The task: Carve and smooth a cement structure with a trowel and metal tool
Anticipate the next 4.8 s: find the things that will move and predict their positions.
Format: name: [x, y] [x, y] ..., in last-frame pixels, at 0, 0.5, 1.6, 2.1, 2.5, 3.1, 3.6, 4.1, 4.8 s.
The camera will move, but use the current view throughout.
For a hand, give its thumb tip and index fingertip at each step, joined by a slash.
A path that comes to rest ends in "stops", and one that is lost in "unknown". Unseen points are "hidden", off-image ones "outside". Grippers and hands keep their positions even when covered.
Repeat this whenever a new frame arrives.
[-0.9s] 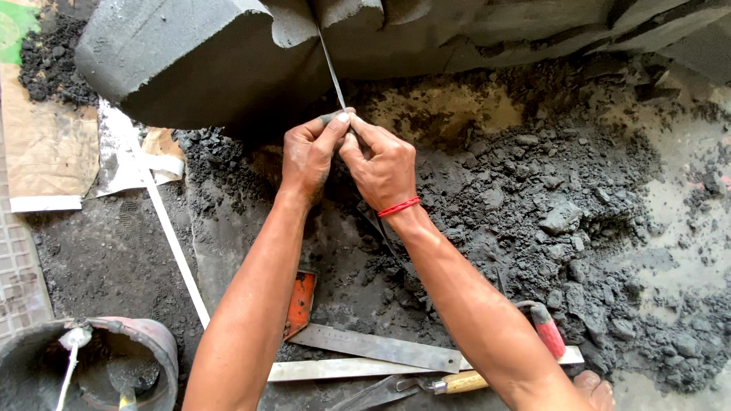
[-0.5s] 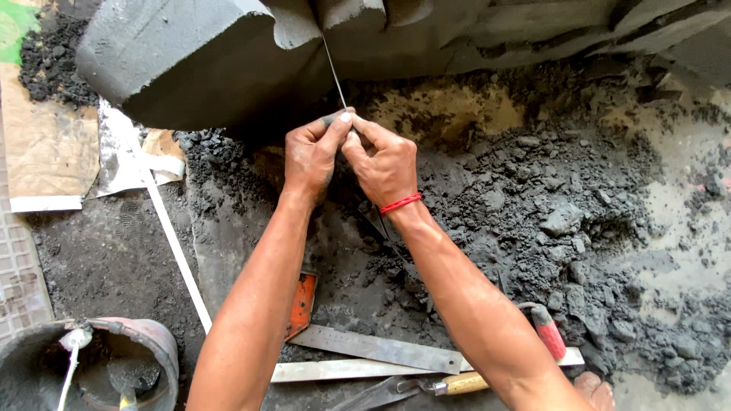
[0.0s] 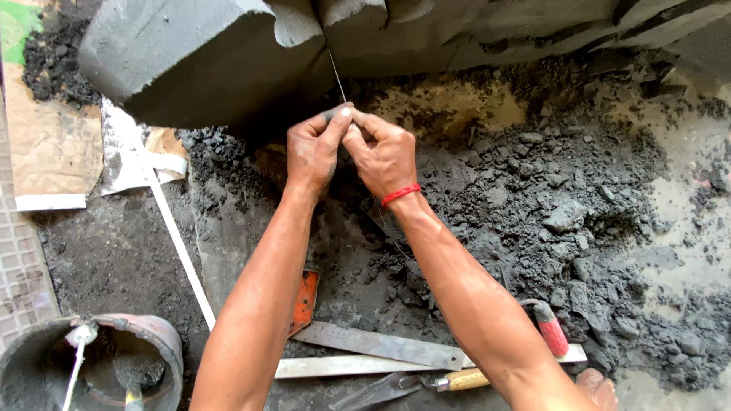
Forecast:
thin metal carving blade: [351, 123] [360, 151] [372, 126] [374, 119] [376, 120] [386, 120] [393, 120] [402, 122] [408, 124]
left hand: [351, 112]/[352, 105] [352, 114]/[357, 116] [363, 113]/[366, 100] [364, 108]/[366, 94] [367, 106]/[370, 94] [379, 106]/[381, 93] [387, 105]/[388, 95] [397, 105]/[398, 100] [402, 107]/[404, 113]
right hand: [350, 124]/[348, 110] [360, 161]/[354, 141] [372, 137]/[369, 119] [374, 132]/[371, 115] [376, 130]/[374, 114] [384, 126]/[384, 111] [392, 123]/[391, 111] [401, 124]/[399, 113] [410, 126]/[405, 119]

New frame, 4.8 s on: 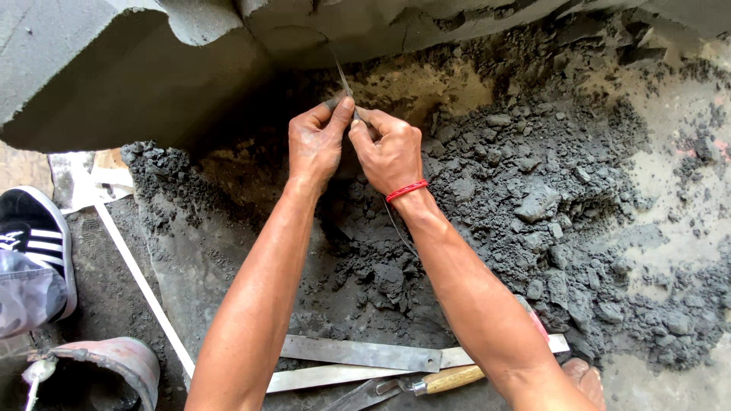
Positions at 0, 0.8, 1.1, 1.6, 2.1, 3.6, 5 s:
thin metal carving blade: [358, 120] [376, 125] [383, 128] [389, 121] [403, 136] [393, 120] [422, 250]
left hand: [350, 101]/[354, 107] [365, 105]/[355, 136] [377, 105]/[361, 137] [383, 101]/[376, 131] [386, 109]/[385, 120] [379, 106]/[381, 107] [394, 191]/[395, 202]
right hand: [357, 122]/[352, 114] [374, 128]/[372, 115] [381, 126]/[380, 111] [388, 123]/[383, 104] [403, 157]/[403, 135] [391, 122]/[389, 111] [448, 285]/[445, 265]

